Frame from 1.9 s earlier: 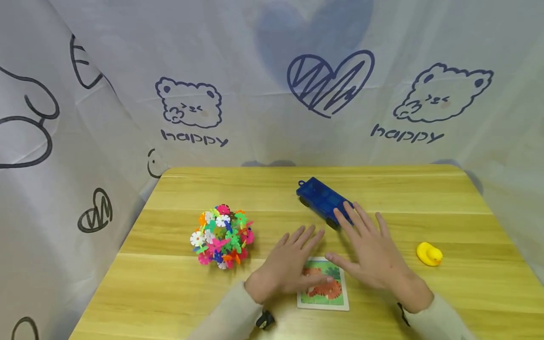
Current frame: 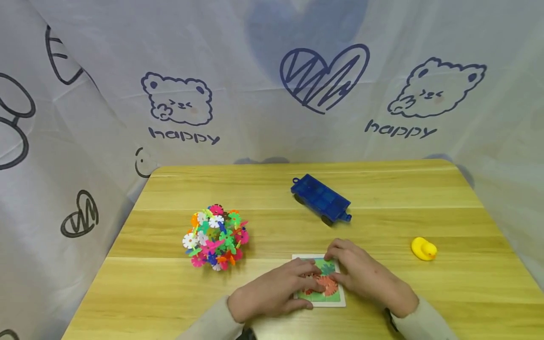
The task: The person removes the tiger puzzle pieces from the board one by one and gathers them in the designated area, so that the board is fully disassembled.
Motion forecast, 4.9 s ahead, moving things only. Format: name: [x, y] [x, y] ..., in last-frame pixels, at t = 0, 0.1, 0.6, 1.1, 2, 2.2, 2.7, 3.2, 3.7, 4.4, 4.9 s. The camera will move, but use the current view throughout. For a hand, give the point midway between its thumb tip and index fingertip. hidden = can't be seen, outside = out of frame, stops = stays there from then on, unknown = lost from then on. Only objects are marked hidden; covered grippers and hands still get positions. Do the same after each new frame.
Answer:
right hand: [322, 265] [322, 265] [322, 264] [321, 257] [319, 255] [319, 255] [318, 258] [318, 258] [321, 256] stops

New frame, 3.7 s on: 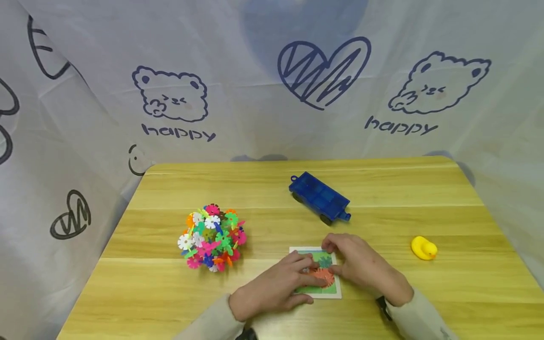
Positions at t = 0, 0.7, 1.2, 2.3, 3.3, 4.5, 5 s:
green puzzle piece with teal leaves: [325, 260] [324, 258] [325, 257] [346, 252] [348, 251] hidden hidden
right hand: [320, 255] [321, 253] [321, 254] [339, 245] [342, 243] [326, 268] [325, 265]

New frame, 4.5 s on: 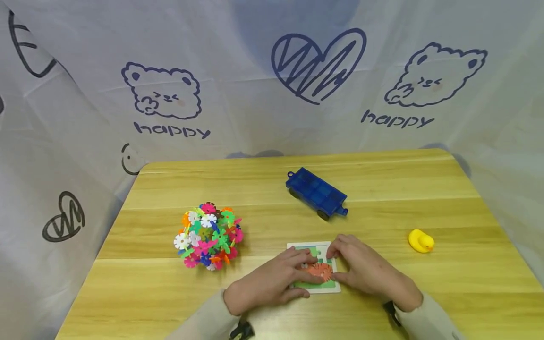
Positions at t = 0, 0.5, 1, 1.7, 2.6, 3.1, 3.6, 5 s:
orange and teal puzzle piece: [325, 267] [323, 267] [340, 250] [362, 243] stops
right hand: [324, 264] [323, 260] [340, 248] [360, 237] [351, 238] [337, 242] [326, 250] [322, 258]

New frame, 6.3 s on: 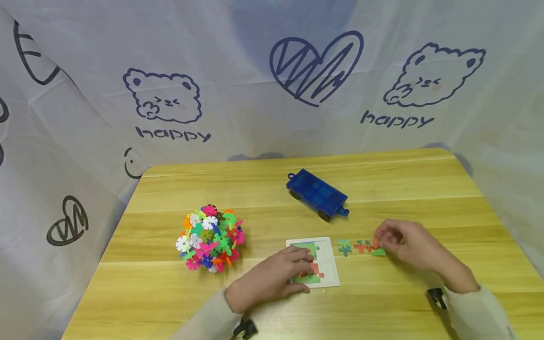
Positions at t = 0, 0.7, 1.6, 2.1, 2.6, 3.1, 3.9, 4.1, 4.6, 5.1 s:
right hand: [369, 238] [375, 232] [370, 241] [344, 248] [313, 247] stops

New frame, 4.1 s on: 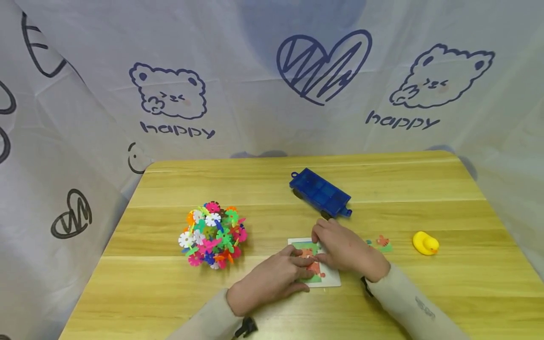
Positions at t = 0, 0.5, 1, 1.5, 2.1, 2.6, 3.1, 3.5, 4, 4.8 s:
light green edge puzzle piece: [310, 246] [310, 246] [313, 247] [328, 249] [353, 259] [355, 268] stops
right hand: [311, 246] [311, 247] [314, 244] [328, 246] [352, 256] [353, 263] [345, 261] [327, 259] [310, 258] [309, 257]

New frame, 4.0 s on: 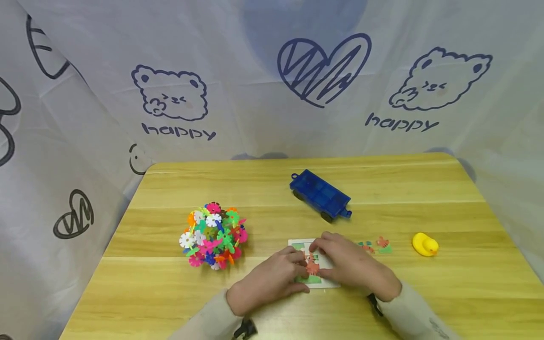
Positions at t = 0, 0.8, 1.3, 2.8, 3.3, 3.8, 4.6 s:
orange tiger-body puzzle piece: [312, 263] [312, 263] [312, 262] [366, 263] [374, 267] [373, 269] hidden
right hand: [309, 259] [309, 257] [309, 251] [360, 250] [368, 256] [369, 256] [323, 261]

